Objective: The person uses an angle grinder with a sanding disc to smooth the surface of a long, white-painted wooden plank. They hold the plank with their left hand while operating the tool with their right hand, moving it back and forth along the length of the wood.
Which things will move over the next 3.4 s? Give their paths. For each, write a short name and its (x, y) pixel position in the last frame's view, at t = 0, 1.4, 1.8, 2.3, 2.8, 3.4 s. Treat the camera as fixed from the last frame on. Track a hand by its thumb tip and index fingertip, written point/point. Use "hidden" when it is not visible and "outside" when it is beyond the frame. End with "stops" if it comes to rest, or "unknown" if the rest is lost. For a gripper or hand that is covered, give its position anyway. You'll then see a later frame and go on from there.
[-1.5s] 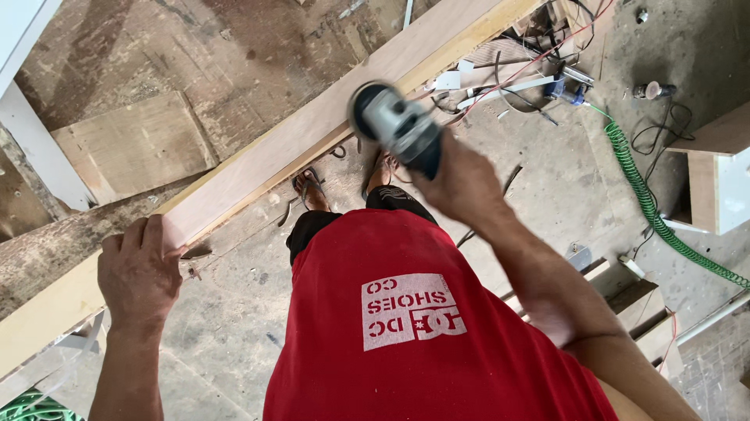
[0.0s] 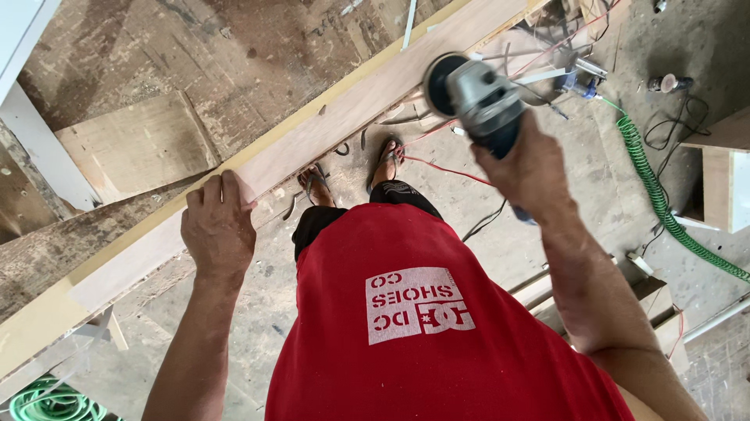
angle grinder with sanding disc: (486, 108) (587, 41) (473, 104) (552, 63) (640, 65) (618, 167)
left hand: (253, 204)/(228, 174) (255, 195)/(227, 173) (258, 195)/(228, 173) (250, 197)/(227, 173) (257, 198)/(224, 173) (370, 143)/(344, 100)
right hand: (475, 151)/(510, 132) (561, 88)/(605, 62) (476, 152)/(507, 129) (534, 114)/(576, 64) (603, 85)/(621, 84) (602, 172)/(607, 171)

